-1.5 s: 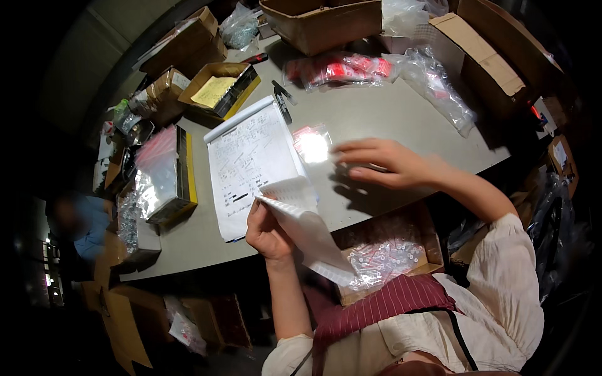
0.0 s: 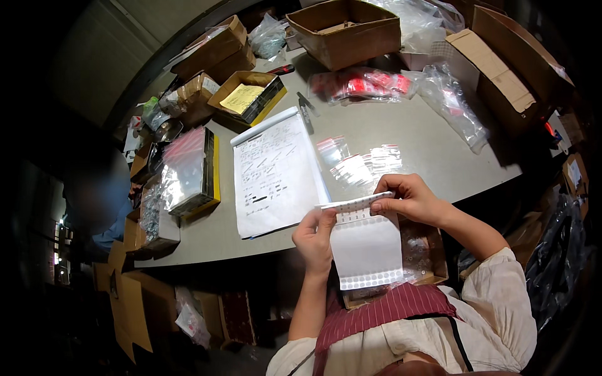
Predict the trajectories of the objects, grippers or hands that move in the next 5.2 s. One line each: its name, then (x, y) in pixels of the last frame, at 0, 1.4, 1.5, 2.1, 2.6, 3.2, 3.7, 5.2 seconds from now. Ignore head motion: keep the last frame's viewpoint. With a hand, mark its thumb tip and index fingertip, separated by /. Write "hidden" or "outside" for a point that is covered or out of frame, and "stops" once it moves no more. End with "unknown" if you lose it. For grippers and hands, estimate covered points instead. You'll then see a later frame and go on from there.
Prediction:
white sheet of small round stickers: (365, 243) (372, 227) (372, 228) (370, 234) (367, 233) (366, 235) (347, 240) (345, 235)
left hand: (332, 209)/(333, 215) (356, 229)/(357, 218) (356, 229)/(357, 217) (351, 216)/(353, 207) (351, 213)/(352, 204) (349, 213)/(349, 205) (324, 216)/(323, 208) (325, 210)/(325, 203)
right hand: (376, 208)/(376, 202) (385, 210)/(381, 197) (385, 210)/(381, 199) (383, 196)/(383, 189) (387, 201)/(377, 184) (385, 202)/(375, 191) (394, 156)/(397, 152) (382, 166)/(369, 151)

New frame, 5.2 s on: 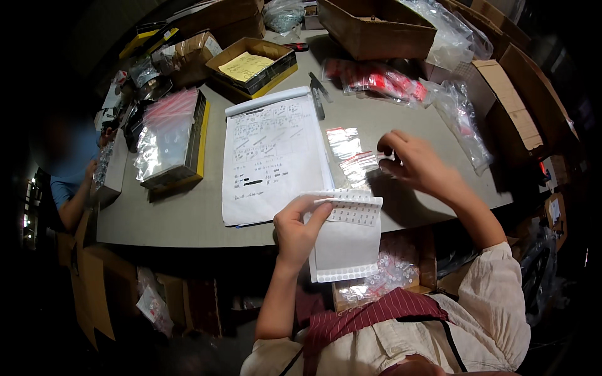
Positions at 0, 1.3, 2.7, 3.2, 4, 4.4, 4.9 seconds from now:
left hand: (328, 206)/(328, 198) (327, 200)/(317, 207) (326, 202)/(316, 208) (324, 204)/(318, 205) (330, 210)/(328, 206) stops
right hand: (393, 169)/(385, 151) (420, 160)/(421, 154) (393, 165)/(384, 150) (418, 191)/(400, 158) (357, 199)/(352, 184) (349, 203)/(344, 192) (377, 161)/(377, 158)

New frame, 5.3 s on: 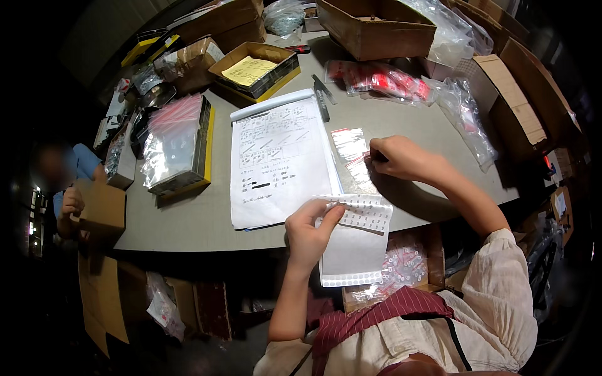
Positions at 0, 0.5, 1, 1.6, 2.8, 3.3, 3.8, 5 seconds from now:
small clear zip bag with red stripe: (366, 164) (396, 163) stops
right hand: (376, 165)/(378, 156) (416, 162)/(429, 155) (415, 166)/(418, 159) (407, 164)/(413, 153) (373, 199)/(369, 189) (402, 158)/(406, 150) (365, 210)/(362, 197) (434, 199)/(438, 191)

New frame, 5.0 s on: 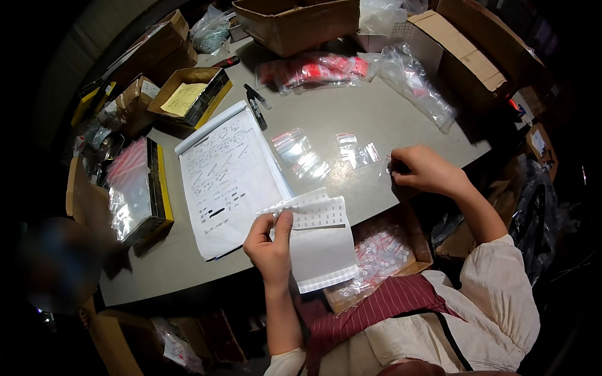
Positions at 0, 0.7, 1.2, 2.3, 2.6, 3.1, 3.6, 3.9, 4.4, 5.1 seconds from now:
white sheet of small round stickers: hidden (320, 240) (319, 240) (323, 235) (325, 240) (332, 247) (322, 256) (323, 255) (326, 249) (326, 248)
right hand: (396, 176)/(399, 166) (365, 159)/(369, 146) (356, 143)/(347, 131) (366, 199)/(362, 192) (329, 215)/(309, 201) (311, 205)/(300, 191) (301, 210)/(296, 200) (302, 209)/(295, 200) (322, 161)/(322, 157) (314, 172)/(311, 163)

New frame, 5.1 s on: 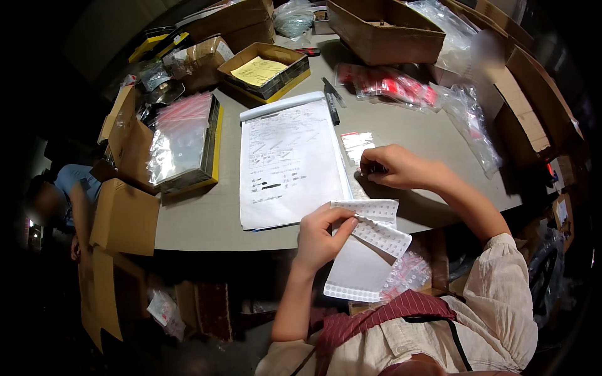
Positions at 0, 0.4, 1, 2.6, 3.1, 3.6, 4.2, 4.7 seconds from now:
white sheet of small round stickers: (365, 251) (364, 250) (368, 247) (370, 240) stops
small clear zip bag with red stripe: (369, 171) (378, 161) (388, 140) (395, 141) stops
left hand: (354, 222)/(352, 217) (354, 222)/(352, 215) (352, 219)/(351, 214) (343, 211)/(342, 209) (342, 211)/(340, 208) (345, 209)/(343, 205) (344, 210)/(343, 208) (344, 212)/(342, 210)
right hand: (372, 178)/(371, 170) (382, 157)/(380, 141) (394, 139)/(387, 128) (414, 166)/(415, 161) (401, 144)/(402, 133) (390, 167)/(393, 157) (381, 188)/(381, 181) (393, 175)/(398, 163)

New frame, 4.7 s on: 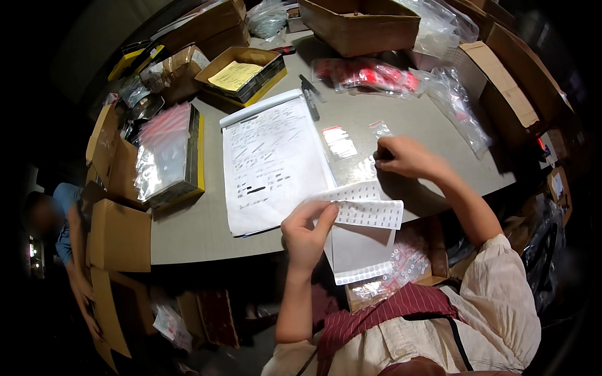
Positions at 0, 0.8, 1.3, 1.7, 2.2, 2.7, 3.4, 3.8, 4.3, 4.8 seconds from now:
white sheet of small round stickers: (362, 233) (348, 222) (358, 234) (355, 244) (357, 244) (383, 233) (394, 235) (376, 225) (348, 224) (349, 225)
bunch of small clear zip bags: (339, 142) (339, 142) (339, 142) (336, 150) (363, 148) stops
small clear zip bag with red stripe: hidden hidden hidden hidden hidden (416, 159) (416, 159) (416, 159) (400, 160) (399, 162)
left hand: (332, 209)/(330, 206) (297, 215)/(298, 208) (323, 214)/(326, 211) (336, 220)/(334, 217) (337, 220)/(337, 217) (369, 205)/(368, 203) (375, 225)/(384, 215) (358, 207)/(358, 199) (306, 205)/(310, 204) (308, 205)/(311, 204)
right hand: (380, 165)/(384, 153) (374, 191)/(371, 145) (402, 181)/(391, 179) (336, 172)/(325, 131) (402, 196)/(392, 156) (392, 207)/(390, 189) (395, 206)/(383, 183) (409, 170)/(405, 148) (407, 160)/(401, 145) (411, 163)/(412, 158)

